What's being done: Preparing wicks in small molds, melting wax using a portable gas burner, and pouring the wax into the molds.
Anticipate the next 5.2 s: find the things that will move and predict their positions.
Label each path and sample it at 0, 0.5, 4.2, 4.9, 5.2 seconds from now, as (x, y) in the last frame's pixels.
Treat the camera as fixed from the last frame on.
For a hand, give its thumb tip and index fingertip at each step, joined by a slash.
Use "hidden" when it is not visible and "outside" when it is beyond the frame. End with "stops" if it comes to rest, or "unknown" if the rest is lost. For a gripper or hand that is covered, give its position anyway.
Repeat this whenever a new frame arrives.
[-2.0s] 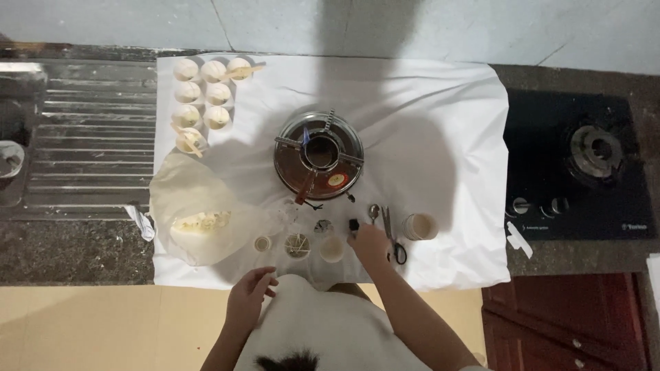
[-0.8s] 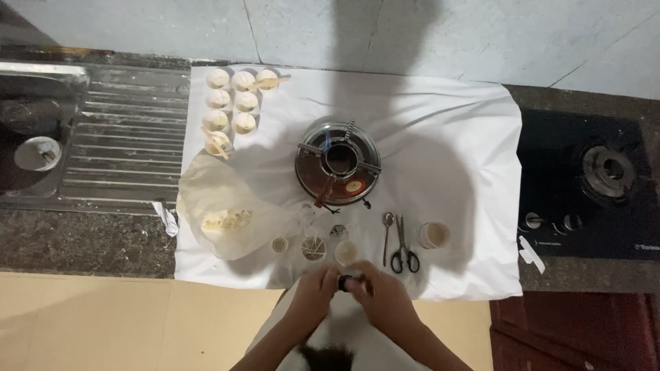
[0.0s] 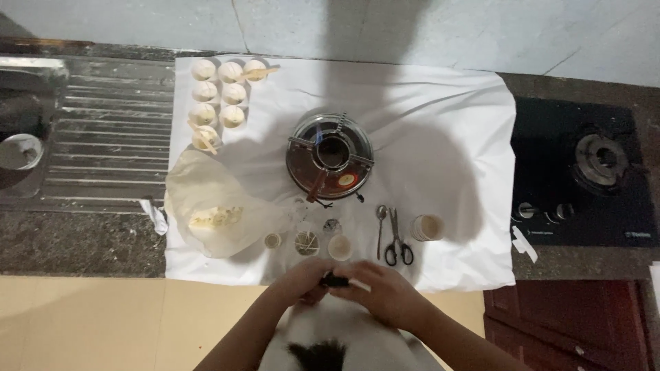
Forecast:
small dark oil bottle: (326, 280) (325, 266) (361, 153) (330, 245) (321, 252)
black bottle cap: (339, 281) (353, 265) (362, 236) stops
left hand: (336, 272)/(323, 278) (318, 257)/(315, 274) (232, 301)/(234, 304) (342, 250)/(340, 238) (331, 259)/(327, 246)
right hand: (337, 294)/(333, 274) (346, 272)/(343, 257) (351, 154)/(357, 149) (334, 243)/(328, 260) (362, 241)/(366, 234)

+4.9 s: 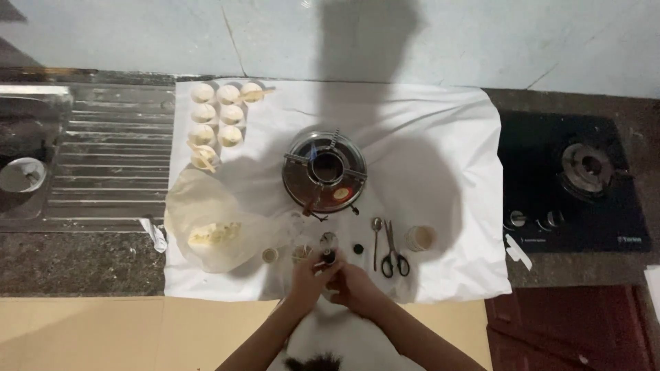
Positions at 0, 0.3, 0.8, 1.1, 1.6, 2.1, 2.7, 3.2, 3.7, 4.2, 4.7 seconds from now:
small dark oil bottle: (328, 259) (319, 265) (315, 264) (325, 264) (330, 274) (339, 292) (344, 294) (369, 263) (365, 243) stops
black bottle cap: (358, 248) (358, 248) (343, 248) (334, 260) (336, 272) (346, 288) (352, 293) (368, 257) (365, 238) stops
left hand: (340, 263)/(337, 252) (329, 272)/(325, 260) (321, 268)/(317, 261) (327, 272)/(326, 260) (331, 280)/(332, 271) (347, 297)/(338, 297) (352, 299)/(341, 301) (329, 290)/(325, 271) (280, 272)/(278, 272) (287, 267)/(285, 262) (286, 262)/(287, 257)
right hand: (332, 256)/(326, 273) (360, 254)/(363, 247) (345, 255)/(345, 242) (335, 265)/(333, 253) (340, 266)/(342, 267) (346, 271)/(371, 315) (358, 295)/(343, 274) (363, 259)/(376, 262) (357, 243)/(372, 244) (302, 263)/(309, 255) (313, 248)/(317, 249)

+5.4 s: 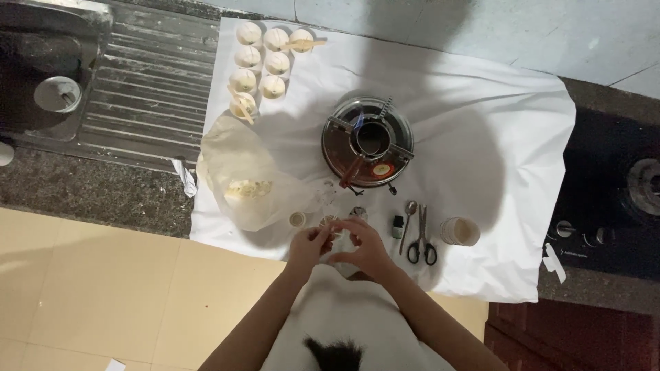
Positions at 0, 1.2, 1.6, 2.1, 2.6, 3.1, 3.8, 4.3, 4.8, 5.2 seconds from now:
candle wick with metal tab: (333, 233) (369, 235) (375, 238) (398, 232) (492, 197) (564, 227) (505, 348) (541, 304) (535, 279) (546, 311)
roll of glue dots: (297, 218) (294, 217) (296, 221) (352, 261) (399, 288) (373, 274) (388, 319) (379, 314) (386, 308) (377, 303)
left hand: (329, 225)/(333, 235) (300, 224)/(295, 222) (303, 230)/(298, 220) (363, 281)/(369, 243) (408, 287)/(443, 274) (418, 249)/(414, 266) (432, 276)/(440, 271) (424, 266)/(444, 254) (452, 290)/(438, 276) (431, 267)/(427, 277)
right hand: (326, 256)/(330, 223) (367, 232)/(369, 234) (375, 237)/(372, 244) (378, 244)/(373, 244) (477, 203)/(478, 230) (552, 222)/(552, 231) (455, 280)/(477, 286) (466, 278)/(473, 261) (465, 266)/(464, 261) (487, 281)/(483, 277)

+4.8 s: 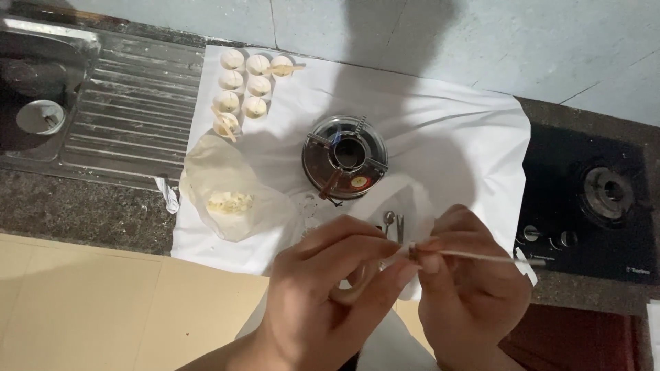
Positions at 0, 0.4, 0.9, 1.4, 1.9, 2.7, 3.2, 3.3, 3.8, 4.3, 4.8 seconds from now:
candle wick with metal tab: (474, 257) (484, 283) (438, 319) (437, 312) (439, 312) (477, 305) (440, 289) (436, 287) (434, 278) (430, 259) (424, 224)
roll of glue dots: (351, 282) (343, 275) (338, 276) (327, 267) (329, 264) (361, 268) (377, 258) (375, 260) (359, 260) (352, 250) (333, 230)
left hand: (405, 266)/(395, 257) (387, 248)/(386, 258) (381, 247)/(392, 268) (372, 245)/(377, 269) (386, 258)/(404, 257) (401, 252)/(400, 248) (402, 256)/(398, 245) (398, 262)/(406, 242) (377, 242)/(387, 235) (380, 239)/(380, 226) (347, 225)/(352, 226)
right hand: (419, 251)/(420, 247) (437, 262)/(436, 260) (401, 267)/(414, 274) (402, 245)/(402, 257) (414, 252)/(414, 259) (416, 260)/(432, 246) (410, 236)/(421, 236) (411, 233)/(419, 236) (398, 249)/(415, 229) (396, 239)/(407, 224) (395, 211)/(405, 212)

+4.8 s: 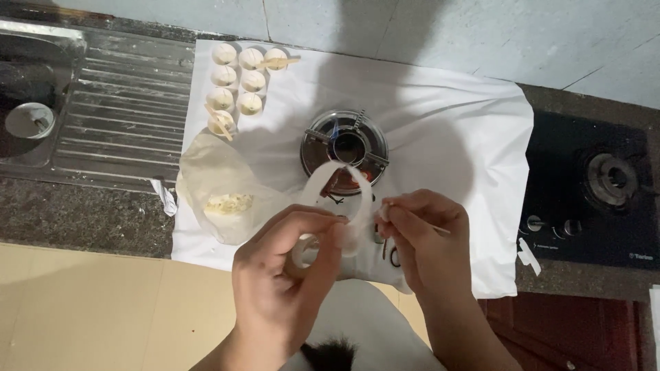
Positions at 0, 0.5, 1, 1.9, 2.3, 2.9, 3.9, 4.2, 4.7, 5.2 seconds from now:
candle wick with metal tab: (418, 223) (393, 194) (382, 228) (382, 253) (388, 250) hidden hidden hidden hidden hidden
roll of glue dots: (306, 253) (281, 236) (272, 254) (275, 224) stops
small white paper cup: hidden (345, 243) (345, 243) (348, 239) (368, 247) (365, 236) (364, 227) (366, 227) (368, 226) (359, 222)
left hand: (335, 230)/(340, 232) (305, 222)/(310, 230) (281, 256)/(276, 245) (352, 267)/(343, 232) (365, 271)/(359, 238) (367, 271)/(366, 219) (367, 263)/(365, 210) (369, 263)/(366, 210) (362, 263)/(363, 211) (363, 261)/(350, 208)
right hand: (388, 209)/(398, 211) (391, 191)/(391, 187) (381, 232)/(376, 226) (376, 254)/(378, 252) (389, 253)/(390, 246) (380, 225)/(374, 226) (373, 235)/(374, 238) (367, 235)/(369, 233) (371, 226)/(383, 238) (367, 215)/(374, 230)

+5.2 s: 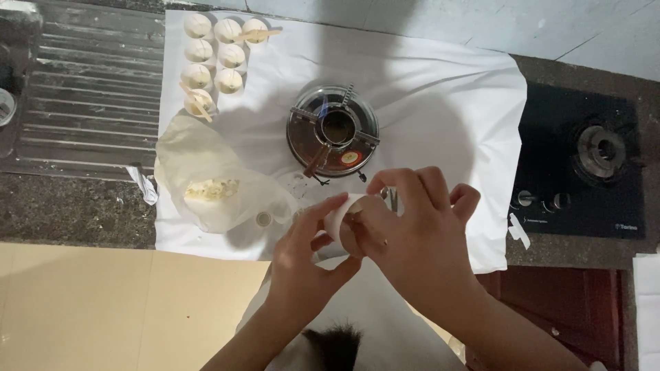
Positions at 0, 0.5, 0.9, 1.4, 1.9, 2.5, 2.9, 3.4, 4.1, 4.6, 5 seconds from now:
candle wick with metal tab: hidden hidden hidden hidden hidden hidden hidden hidden (385, 249) (384, 250) (361, 252)
small white paper cup: (353, 224) (350, 224) (347, 223) (348, 216) (360, 225) (358, 233) (358, 232) (361, 230) (378, 250) (379, 253) (357, 250)
left hand: (357, 256)/(342, 202) (353, 257)/(339, 201) (347, 248)/(335, 201) (353, 242)/(339, 196) (366, 254)/(351, 200) (363, 260)/(355, 206) (365, 261)/(358, 208) (367, 258)/(355, 203) (377, 280)/(376, 225) (379, 279)/(379, 225) (358, 271)/(353, 233)
right hand: (361, 209)/(369, 226) (357, 217)/(359, 225) (363, 215)/(357, 208) (357, 216)/(350, 212) (368, 219)/(364, 217) (360, 228)/(367, 238) (355, 237)/(373, 253) (354, 238)/(363, 231) (401, 265)/(393, 253) (382, 255)/(372, 228) (370, 260)/(361, 236)

